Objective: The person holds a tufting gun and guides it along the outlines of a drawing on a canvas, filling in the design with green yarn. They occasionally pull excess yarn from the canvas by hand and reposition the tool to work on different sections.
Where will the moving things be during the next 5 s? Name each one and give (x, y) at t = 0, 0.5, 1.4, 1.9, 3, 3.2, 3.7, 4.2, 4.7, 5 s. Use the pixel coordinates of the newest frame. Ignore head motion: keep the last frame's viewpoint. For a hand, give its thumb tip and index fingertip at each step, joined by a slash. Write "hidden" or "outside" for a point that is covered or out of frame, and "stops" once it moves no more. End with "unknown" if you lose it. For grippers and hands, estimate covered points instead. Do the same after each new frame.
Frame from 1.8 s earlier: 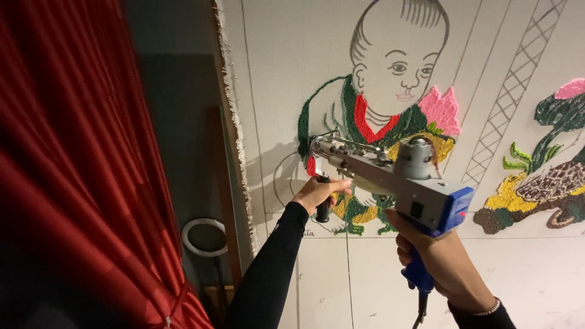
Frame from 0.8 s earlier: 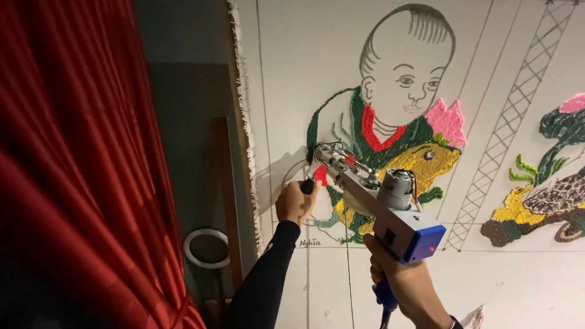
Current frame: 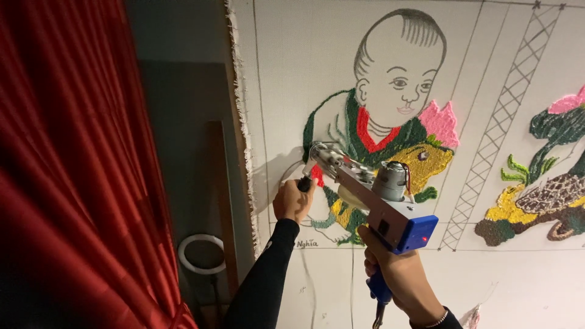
blue and silver tufting gun: (378, 205) (381, 198) (387, 184) (388, 177) (399, 163) (415, 164) (448, 176) (427, 190) (418, 189) (419, 189)
green yarn strand: (353, 274) (352, 273) (351, 272) (360, 268) (354, 258) (352, 251) (361, 255) (357, 268) stops
left hand: (316, 182)/(300, 192) (316, 176)/(302, 184) (317, 163)/(302, 172) (314, 158)/(299, 165) (330, 149)/(315, 171) (352, 158)/(351, 159) (372, 164)/(373, 166) (361, 190)/(363, 195) (358, 194)/(359, 198) (361, 192)/(361, 200)
right hand: (361, 233)/(371, 242) (365, 227)/(373, 238) (368, 213)/(378, 220) (372, 205)/(379, 214) (390, 197)/(379, 198) (415, 199)/(397, 198) (453, 211)/(429, 210) (434, 221)/(412, 225) (425, 219)/(406, 224) (424, 221)/(407, 225)

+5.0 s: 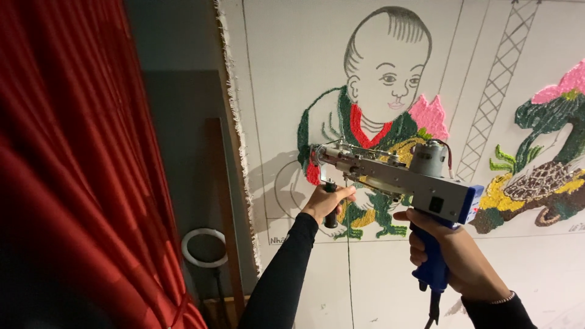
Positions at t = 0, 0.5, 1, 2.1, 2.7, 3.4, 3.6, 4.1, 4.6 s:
blue and silver tufting gun: (407, 183) (388, 185) (382, 190) (378, 181) (380, 171) (380, 166) (380, 163) (382, 158) (382, 154)
green yarn strand: (349, 265) (344, 264) (339, 263) (363, 261) (372, 262) (367, 264) (360, 255) (367, 252) (365, 251)
left hand: (353, 189)/(353, 196) (343, 182)/(344, 192) (330, 179)/(332, 187) (326, 168)/(327, 180) (325, 158)/(322, 169) (324, 152)/(322, 167) (326, 151)/(322, 167) (326, 147)/(324, 159) (325, 142)/(322, 158)
right hand: (411, 212)/(396, 218) (380, 215)/(390, 224) (371, 224)/(379, 232) (365, 212)/(372, 221) (366, 202)/(372, 212) (363, 196)/(369, 205) (365, 194)/(370, 204) (368, 187)/(372, 199) (367, 182)/(371, 193)

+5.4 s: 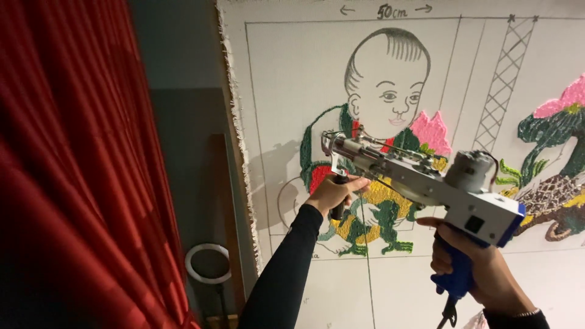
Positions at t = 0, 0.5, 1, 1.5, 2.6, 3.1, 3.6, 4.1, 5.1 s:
blue and silver tufting gun: (434, 190) (448, 220) (442, 226) (439, 229) (466, 240) (484, 250) (483, 230) (458, 237) (376, 193)
green yarn strand: (368, 267) (382, 278) (383, 282) (381, 286) (406, 299) (425, 301) (443, 299) (405, 315) (464, 328)
left hand: (365, 181)/(367, 183) (338, 189)/(327, 202) (312, 168)/(309, 165) (311, 183)/(311, 182) (332, 191)/(325, 200) (325, 175)/(321, 177) (384, 251)/(373, 237) (383, 247)/(381, 257) (354, 209)/(355, 212)
right hand: (442, 228)/(422, 223) (456, 257)/(430, 249) (453, 259)/(428, 254) (451, 263)/(427, 257) (486, 274)/(455, 271) (507, 281)/(479, 279) (511, 260)/(478, 262) (528, 252)/(465, 250) outside

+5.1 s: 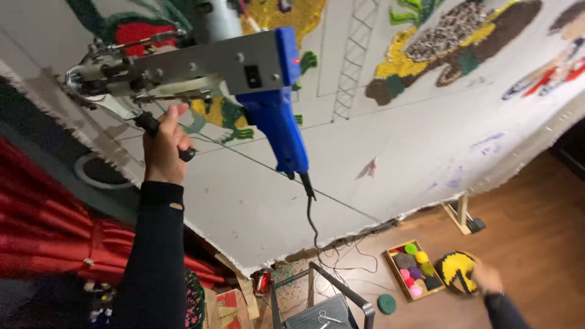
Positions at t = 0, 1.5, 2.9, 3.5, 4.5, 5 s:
blue and silver tufting gun: (206, 73) (293, 104) (251, 77) (233, 64) (185, 101) (210, 105)
green yarn strand: (334, 198) (263, 217) (206, 211) (201, 205) stops
left hand: (171, 106)/(185, 107) (228, 128)/(231, 147) (177, 90)/(181, 90) (172, 86)/(177, 88) (162, 87)/(172, 96) (152, 91)/(155, 97)
right hand: (464, 266)/(467, 260) (327, 131)/(307, 154) (247, 131)/(244, 145) (219, 115)/(222, 135) (103, 189)/(148, 162) (170, 170)/(185, 177)

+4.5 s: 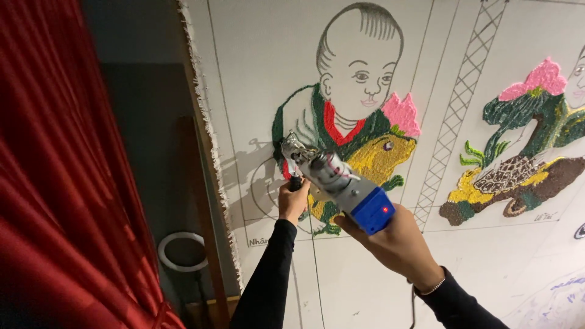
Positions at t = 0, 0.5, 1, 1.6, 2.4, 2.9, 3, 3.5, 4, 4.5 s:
blue and silver tufting gun: (343, 187) (361, 191) (355, 188) (360, 187) (361, 178) (363, 173) (363, 172) (363, 166) (365, 159) (366, 154)
green yarn strand: (316, 265) (322, 264) (319, 263) (323, 260) (330, 257) (324, 263) (316, 257) (326, 257) (321, 253) (332, 252)
left hand: (308, 179)/(307, 184) (310, 180)/(303, 184) (307, 178)/(303, 181) (308, 177)/(304, 177) (309, 168)/(303, 171) (308, 165)/(303, 170) (308, 164)/(303, 166) (307, 159)/(301, 163) (307, 153)/(294, 164) (308, 146)/(296, 159)
right hand: (338, 222)/(349, 214) (358, 222)/(356, 230) (348, 215)/(352, 230) (351, 214)/(355, 229) (353, 205)/(355, 219) (355, 197)/(350, 210) (353, 197)/(353, 215) (356, 190)/(350, 207) (358, 183)/(358, 203) (360, 177)/(358, 199)

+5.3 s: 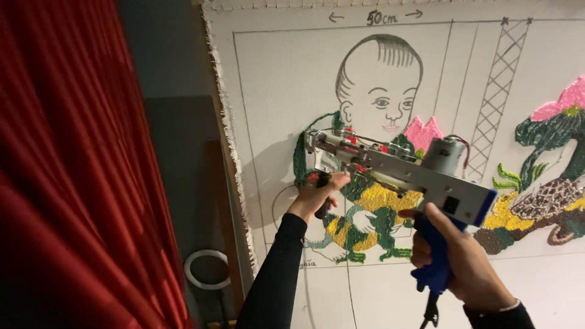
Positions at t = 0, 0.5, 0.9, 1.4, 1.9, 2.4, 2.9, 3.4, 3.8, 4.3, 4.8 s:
blue and silver tufting gun: (416, 181) (441, 191) (424, 206) (413, 207) (402, 205) (374, 210) (380, 211) (382, 207) (383, 200) (386, 189) (388, 185)
green yarn strand: (348, 274) (370, 273) (360, 281) (352, 283) (349, 286) (335, 287) (338, 286) (345, 286) (358, 284) (371, 280) (367, 279)
left hand: (343, 178)/(345, 177) (365, 190)/(367, 188) (361, 212)/(361, 219) (355, 217)/(355, 222) (349, 209)/(349, 217) (333, 201)/(331, 200) (333, 200)/(329, 200) (332, 196)/(329, 197) (333, 190)/(329, 191) (333, 182)/(327, 185) (333, 177)/(329, 178)
right hand: (431, 206)/(400, 215) (460, 221)/(425, 226) (440, 228)/(414, 239) (426, 227)/(401, 238) (400, 228)/(387, 237) (368, 242)/(380, 254) (371, 240)/(375, 253) (372, 234)/(379, 249) (372, 229)/(381, 244) (378, 217)/(381, 233) (380, 210)/(379, 224)

